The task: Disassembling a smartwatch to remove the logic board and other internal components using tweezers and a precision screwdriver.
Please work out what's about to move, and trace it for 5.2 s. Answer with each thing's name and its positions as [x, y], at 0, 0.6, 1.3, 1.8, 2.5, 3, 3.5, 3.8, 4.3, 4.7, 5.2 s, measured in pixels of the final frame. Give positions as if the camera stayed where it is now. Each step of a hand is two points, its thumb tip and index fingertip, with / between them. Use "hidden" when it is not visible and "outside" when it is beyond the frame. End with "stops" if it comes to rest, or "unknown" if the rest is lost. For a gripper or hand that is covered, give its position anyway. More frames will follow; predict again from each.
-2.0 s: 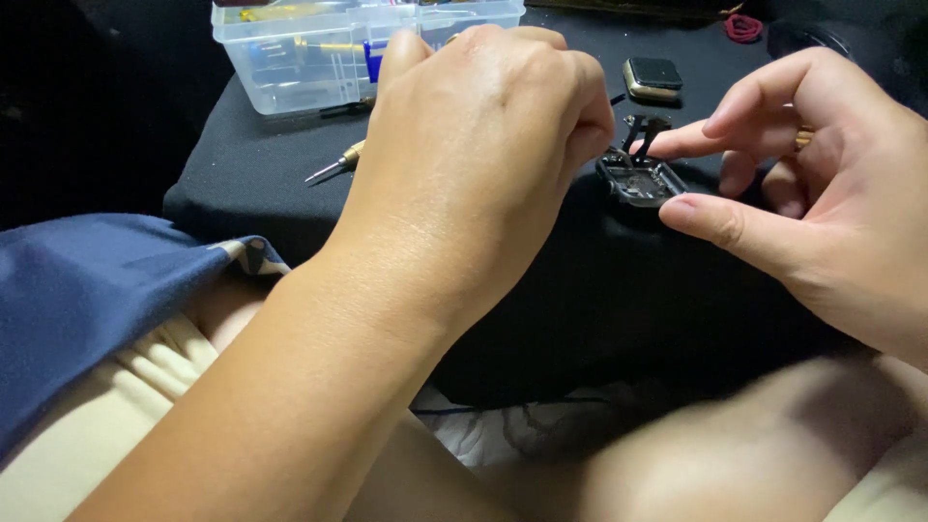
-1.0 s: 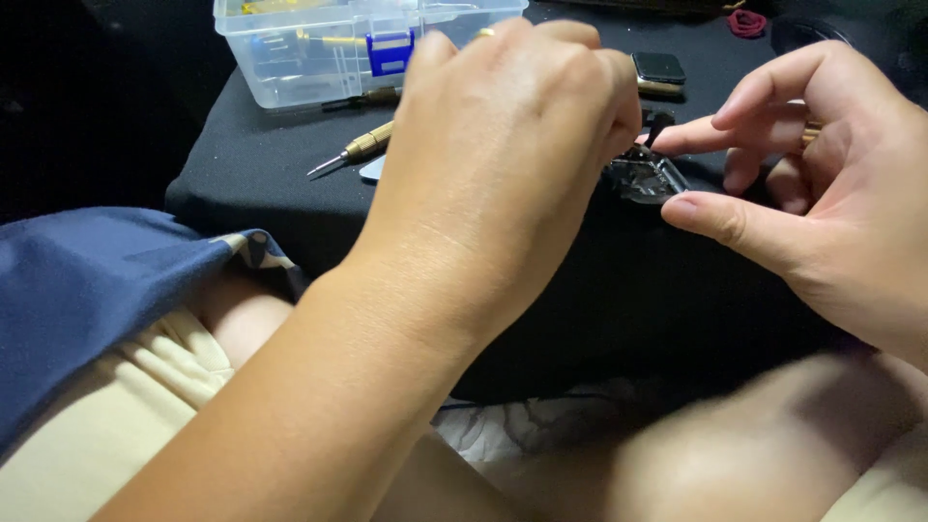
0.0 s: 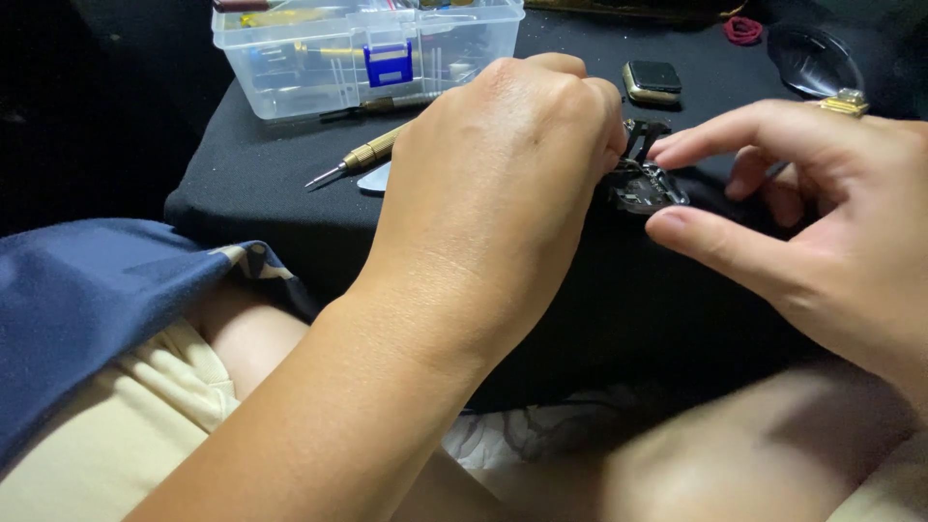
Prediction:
curved metal tweezers: [626, 165] [601, 159] [594, 158] [599, 163] [579, 138] [578, 144] [582, 153] [582, 151] [585, 147] [574, 148] [574, 150]
left hand: [586, 169]/[584, 180] [548, 163]/[563, 173] [554, 143]/[561, 167] [551, 150]/[567, 178] [521, 130]/[538, 144] [526, 137]/[542, 161] [539, 130]/[551, 153] [527, 141]/[542, 159] [530, 139]/[543, 157] [512, 149]/[529, 161] [522, 145]/[538, 153]
right hand: [647, 216]/[664, 165] [634, 210]/[642, 174] [635, 211]/[646, 177] [632, 207]/[652, 102] [638, 205]/[622, 178] [645, 208]/[625, 179] [643, 211]/[623, 184] stops

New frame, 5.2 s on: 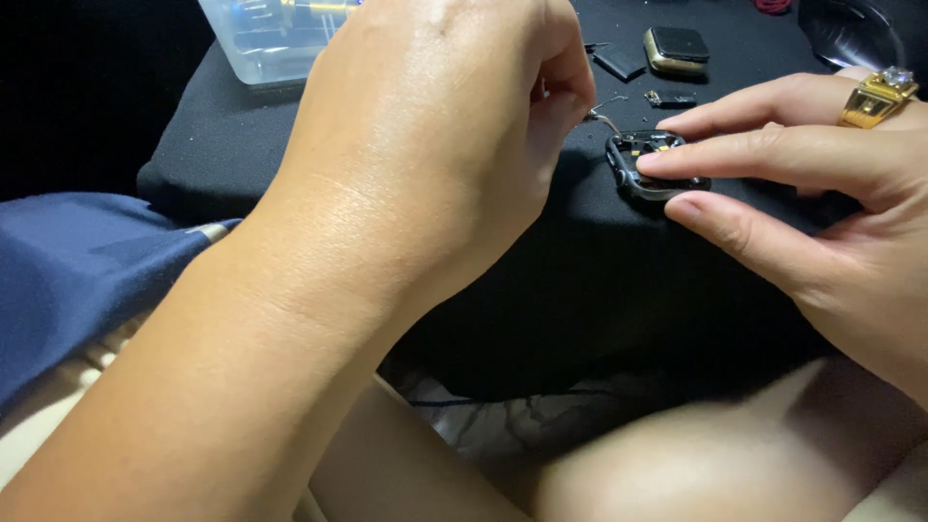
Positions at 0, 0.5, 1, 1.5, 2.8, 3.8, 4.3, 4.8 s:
left hand: [536, 110]/[554, 119] [535, 92]/[542, 111] [521, 102]/[532, 121] [528, 111]/[547, 126] [541, 104]/[556, 111] [546, 100]/[553, 126] [526, 127]/[542, 140] [533, 123]/[551, 138]
right hand: [669, 188]/[649, 161] [666, 188]/[647, 161] [669, 190]/[649, 163] [667, 190]/[647, 163] [672, 194]/[651, 166] [664, 196]/[650, 166] [665, 195]/[653, 166] [665, 200]/[671, 153]

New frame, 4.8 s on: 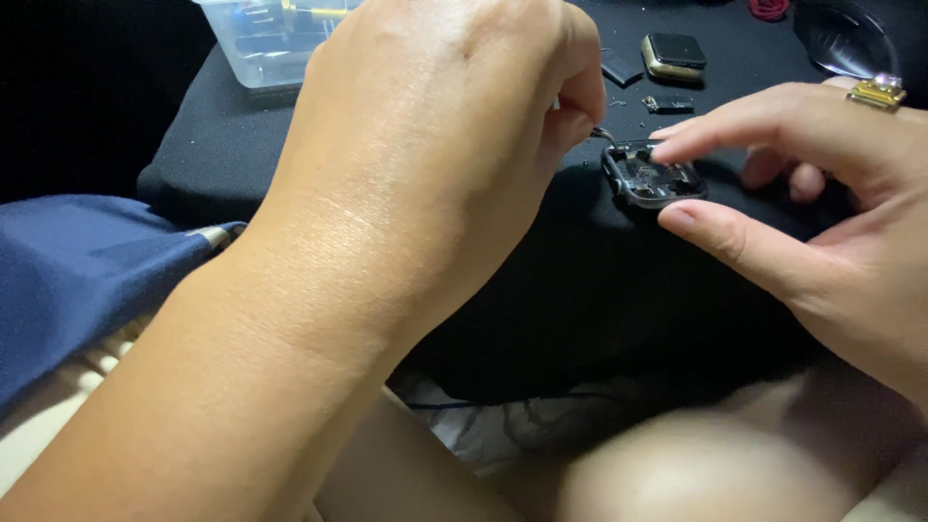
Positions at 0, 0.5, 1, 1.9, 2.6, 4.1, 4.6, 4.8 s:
open dark gray smartwatch case: [652, 173] [649, 174] [649, 174] [673, 178] stops
gold smartwatch with black screen: [674, 57] [674, 57] [674, 57] [674, 57] [687, 34] [779, 69] [776, 91] [774, 96]
curved metal tweezers: [596, 132] [592, 122] [594, 121] [535, 85] [362, 46] outside outside outside
left hand: [530, 129]/[548, 144] [508, 135]/[506, 144] [535, 109]/[544, 128] [467, 97]/[492, 111] outside/[442, 25] [796, 74]/[708, 125] [854, 41]/[716, 126] [827, 54]/[709, 126]
right hand: [661, 206]/[667, 160] [667, 203]/[690, 175] [665, 205]/[689, 176] [778, 59]/[814, 7] [682, 68]/outside [710, 132]/[824, 22] [709, 123]/outside [706, 127]/outside

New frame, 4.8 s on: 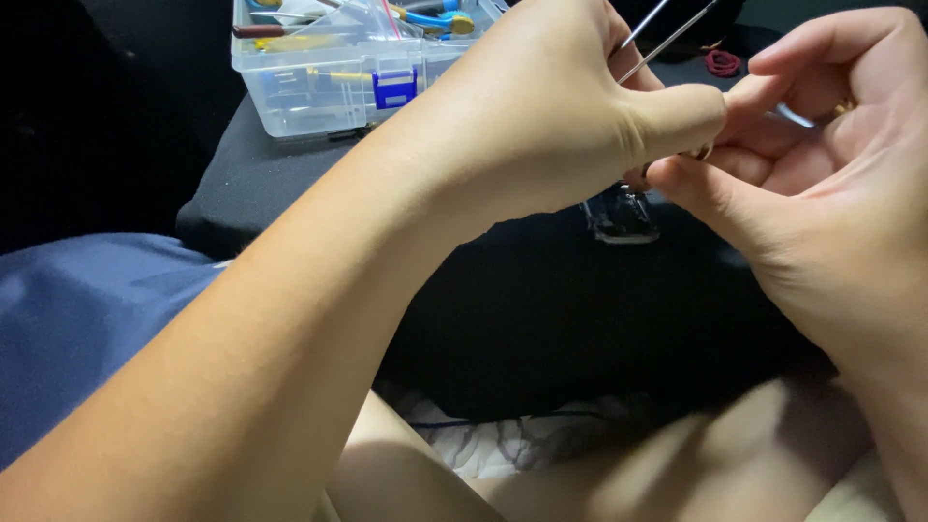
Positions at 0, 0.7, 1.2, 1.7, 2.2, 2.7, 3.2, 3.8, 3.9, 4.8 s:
gold smartwatch with black screen: [689, 149] [696, 148] [726, 112] [785, 66] [776, 70] [758, 84] [820, 41] [828, 41] [823, 42] [800, 57]
curved metal tweezers: [648, 43] [670, 50] [667, 43] [694, 38] [725, 33] [699, 74] [694, 59] [702, 65] [704, 62] [721, 53]
left hand: [724, 119]/[643, 171] [710, 122]/[647, 171] [745, 92]/[675, 163] [726, 23]/[726, 60] [732, 48]/[687, 133] [709, 59]/[694, 132] [759, 53]/[714, 81] [765, 76]/[698, 89] [767, 76]/[703, 94] [764, 66]/[695, 120]
right hand: [650, 169]/[766, 64] [651, 170]/[743, 85] [692, 124]/[778, 63] [858, 30]/[765, 28] [835, 39]/[759, 46] [805, 68]/[807, 54] [851, 51]/outside [848, 54]/[843, 12] [837, 54]/[831, 21] [815, 54]/[809, 47]

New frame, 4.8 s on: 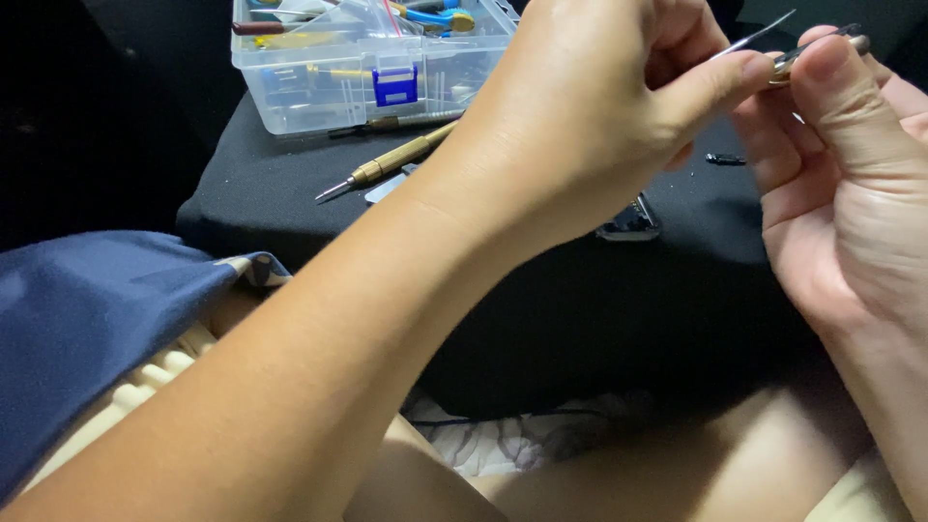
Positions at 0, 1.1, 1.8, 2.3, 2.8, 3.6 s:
gold smartwatch with black screen: [806, 55] [776, 67] [797, 55] [820, 36] [802, 41] [790, 53]
curved metal tweezers: [728, 51] [719, 49] [673, 48] [669, 43] [686, 43] [716, 42]
left hand: [771, 64]/[702, 118] [735, 64]/[699, 134] [777, 64]/[755, 53] [777, 44]/[713, 52] unknown
right hand: [821, 53]/[815, 46] [785, 50]/[765, 73] [861, 27]/[773, 25] [813, 52]/outside [842, 24]/[755, 27] [836, 31]/[759, 28]

